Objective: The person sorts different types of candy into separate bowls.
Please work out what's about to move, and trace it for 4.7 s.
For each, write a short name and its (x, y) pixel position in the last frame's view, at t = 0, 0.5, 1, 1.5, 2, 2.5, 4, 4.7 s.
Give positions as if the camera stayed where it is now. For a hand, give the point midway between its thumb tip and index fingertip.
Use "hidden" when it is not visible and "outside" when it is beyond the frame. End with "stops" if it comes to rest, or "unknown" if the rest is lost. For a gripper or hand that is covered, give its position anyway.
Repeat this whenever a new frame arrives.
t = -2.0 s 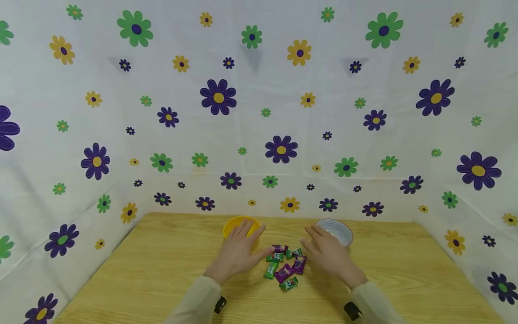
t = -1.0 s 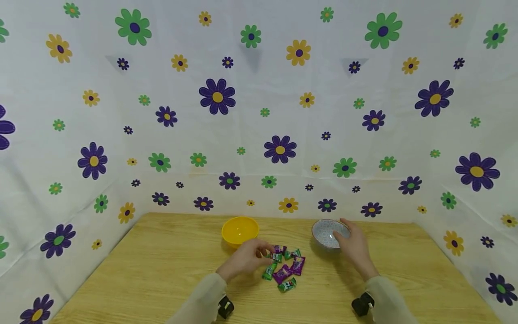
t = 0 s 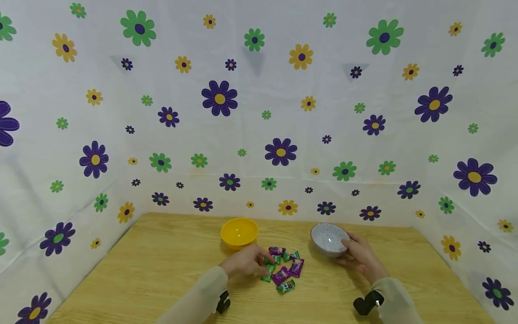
green wrapped candy: (269, 273) (268, 274) (266, 274) (274, 250) (296, 239) (307, 237) (326, 247) (326, 247)
left hand: (264, 263) (261, 264) (259, 263) (266, 245) (284, 232) (295, 230) (281, 233) (266, 249)

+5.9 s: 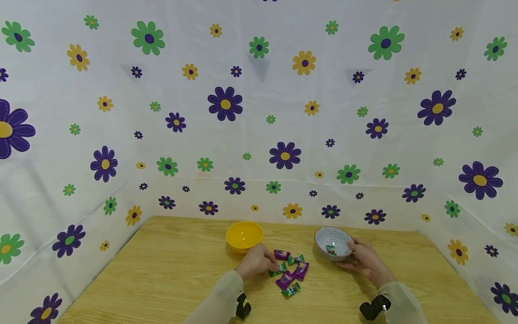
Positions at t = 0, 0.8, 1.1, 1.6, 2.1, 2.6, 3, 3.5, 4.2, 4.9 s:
green wrapped candy: (278, 269) (292, 254) (295, 251) (304, 245) (316, 242) (320, 242) (329, 245) stops
left hand: (269, 261) (281, 247) (284, 244) (293, 239) (304, 236) (307, 237) (307, 235) (295, 236) (287, 257) (285, 271)

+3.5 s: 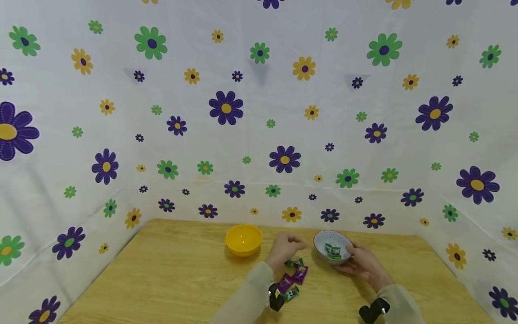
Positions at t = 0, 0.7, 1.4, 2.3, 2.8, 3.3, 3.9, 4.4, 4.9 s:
green wrapped candy: (292, 293) (292, 293) (292, 293) (291, 294) (290, 296) (290, 295) (296, 286) (305, 263) (311, 257)
left hand: (294, 239) (286, 261) (284, 275) (285, 282) (283, 284) (280, 282) (285, 270) (293, 252) (299, 246)

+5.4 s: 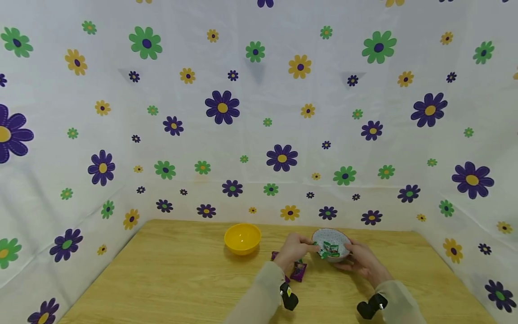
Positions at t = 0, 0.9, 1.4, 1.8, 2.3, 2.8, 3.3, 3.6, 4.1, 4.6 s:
green wrapped candy: (323, 252) (328, 242) (328, 242) (328, 242) (328, 242) (328, 242) (328, 242) (328, 242) (328, 242) hidden
green wrapped candy: (294, 261) (294, 261) (294, 261) (294, 261) (294, 262) (294, 262) (296, 266) (297, 259) (311, 245) (321, 248)
left hand: (306, 241) (304, 239) (284, 243) (285, 250) (284, 254) (283, 257) (282, 260) (285, 253) (298, 242) (298, 238)

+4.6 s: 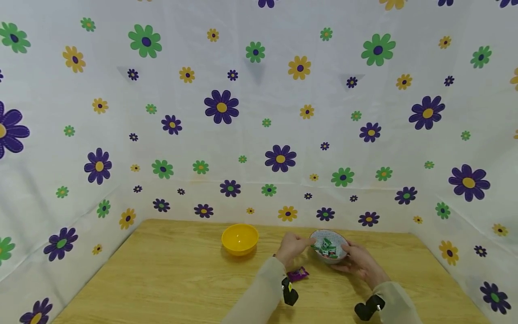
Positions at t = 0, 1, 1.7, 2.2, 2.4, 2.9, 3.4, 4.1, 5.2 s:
left hand: (296, 238) (282, 239) (253, 231) (232, 229) (223, 229) (219, 231) stops
right hand: (330, 238) (330, 238) (330, 239) (331, 237) (331, 237) (336, 233) (318, 232) (291, 257) (283, 271)

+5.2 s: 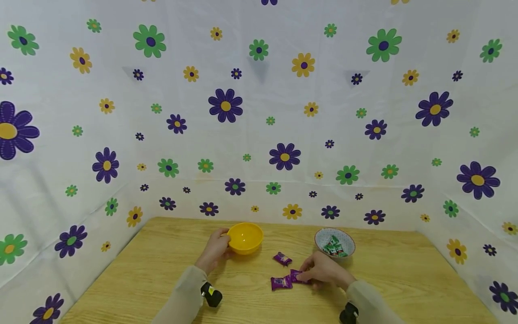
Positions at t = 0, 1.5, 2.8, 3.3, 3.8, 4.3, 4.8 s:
purple wrapped candy: (299, 276) (287, 264) (260, 239) (245, 245) stops
right hand: (287, 269) (275, 254) (251, 234) (255, 232) (259, 242) (263, 271) (266, 275)

